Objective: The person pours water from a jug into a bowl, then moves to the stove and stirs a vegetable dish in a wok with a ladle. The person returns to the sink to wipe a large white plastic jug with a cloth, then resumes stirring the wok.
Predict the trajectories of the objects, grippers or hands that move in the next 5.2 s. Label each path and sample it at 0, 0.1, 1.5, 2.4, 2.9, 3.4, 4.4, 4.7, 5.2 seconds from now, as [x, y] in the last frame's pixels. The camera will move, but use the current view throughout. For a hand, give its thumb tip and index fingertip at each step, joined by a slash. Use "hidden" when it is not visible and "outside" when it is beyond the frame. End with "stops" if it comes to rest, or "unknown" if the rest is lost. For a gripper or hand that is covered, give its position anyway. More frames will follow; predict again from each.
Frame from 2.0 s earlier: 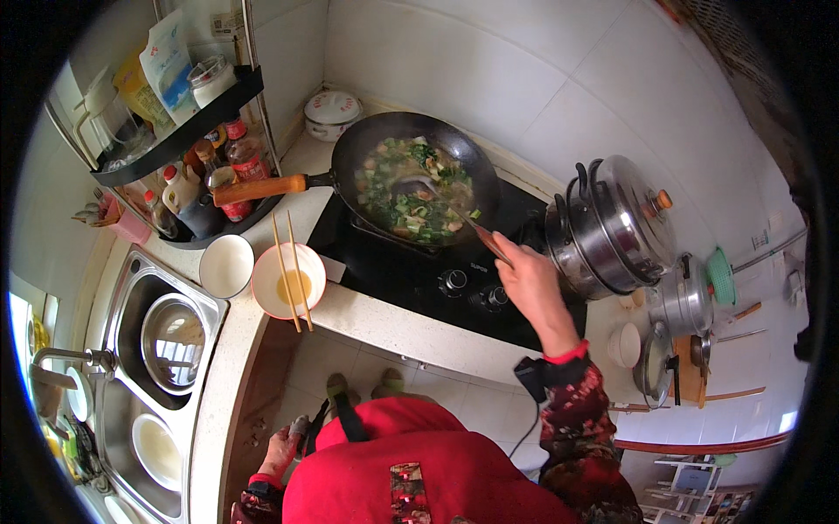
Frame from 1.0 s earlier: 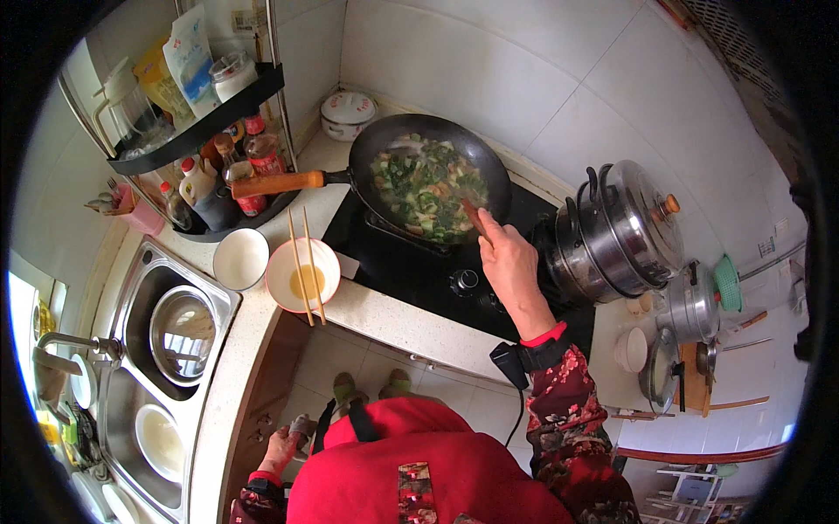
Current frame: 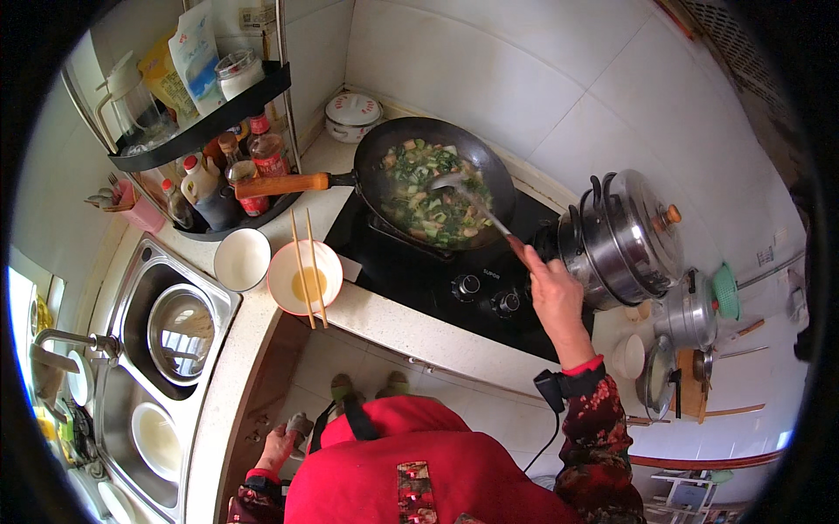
metal ladle with wooden handle: [485, 211] [502, 209] [489, 255] [530, 228] [520, 209] [509, 230] [496, 191] [477, 190] [479, 187]
right hand: [536, 277]/[527, 249] [543, 282]/[541, 251] [548, 309]/[547, 279] [583, 290]/[579, 261] [568, 266]/[563, 241] [538, 280]/[538, 264] [509, 244]/[515, 222] [510, 245]/[514, 220] [498, 236]/[504, 213]

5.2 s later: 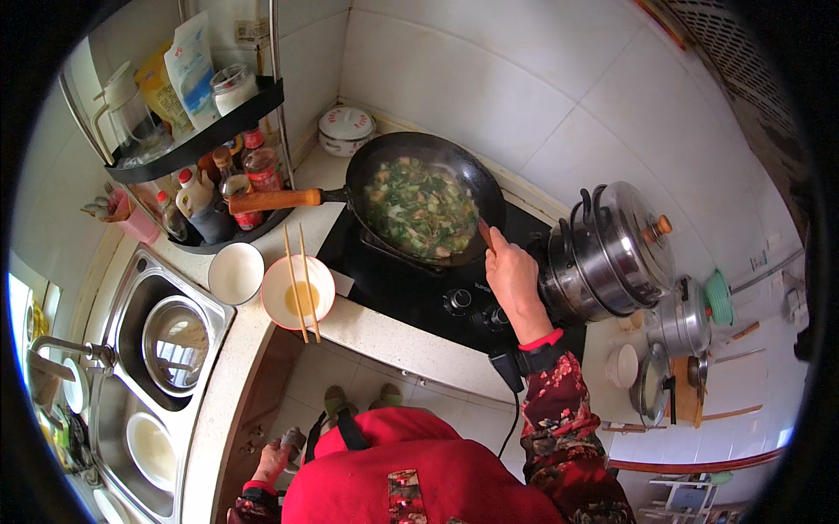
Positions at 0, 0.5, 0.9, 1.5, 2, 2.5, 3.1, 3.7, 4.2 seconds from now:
metal ladle with wooden handle: [471, 203] [472, 186] [448, 207] [443, 210] [427, 239] [439, 234] [472, 227] [468, 242] [489, 218]
right hand: [489, 252]/[495, 229] [495, 237]/[501, 213] [492, 253]/[486, 228] [493, 261]/[484, 235] [472, 297]/[474, 272] [480, 291]/[483, 267] [504, 295]/[503, 266] [512, 305]/[504, 278] [519, 278]/[524, 253]

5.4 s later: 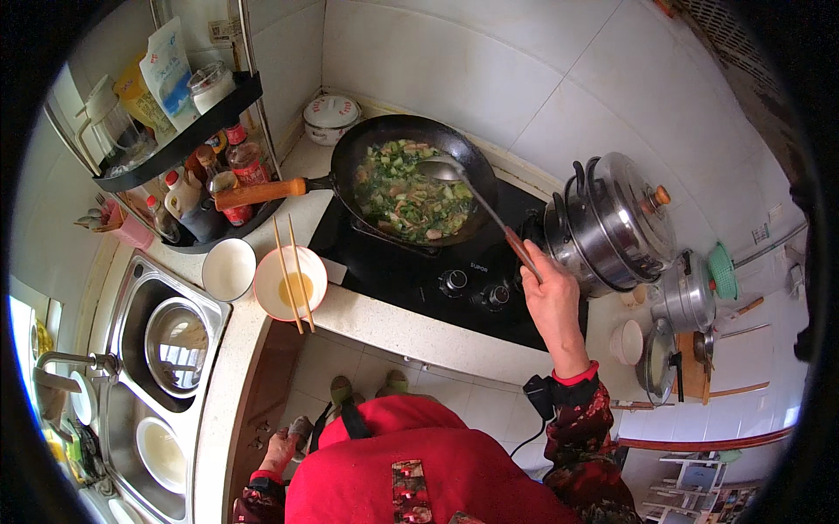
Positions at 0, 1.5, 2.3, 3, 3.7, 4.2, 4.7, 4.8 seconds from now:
metal ladle with wooden handle: [484, 206] [485, 179] [475, 193] [431, 218] [420, 215] [431, 173] [457, 174] [420, 188]
right hand: [524, 269]/[528, 243] [510, 238]/[518, 214] [503, 242]/[509, 223] [503, 277]/[488, 250] [467, 270]/[467, 242] [463, 225]/[463, 199] [488, 242]/[490, 215] [465, 246]/[464, 218]

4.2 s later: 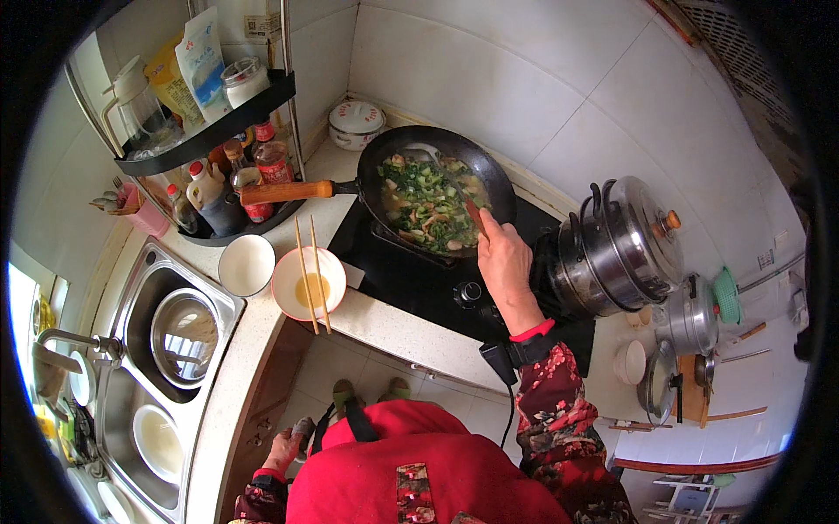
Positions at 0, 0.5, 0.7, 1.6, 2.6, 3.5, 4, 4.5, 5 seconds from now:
metal ladle with wooden handle: [454, 185] [479, 188] [444, 198] [484, 184] [512, 213] [511, 237] [509, 233] [515, 242] [489, 249]
right hand: [482, 238]/[484, 212] [505, 255]/[509, 230] [483, 258]/[484, 231] [502, 243]/[510, 221] [530, 274]/[539, 254] [537, 298]/[546, 276] [537, 298]/[545, 273] [571, 312]/[571, 285] [538, 308]/[537, 281]

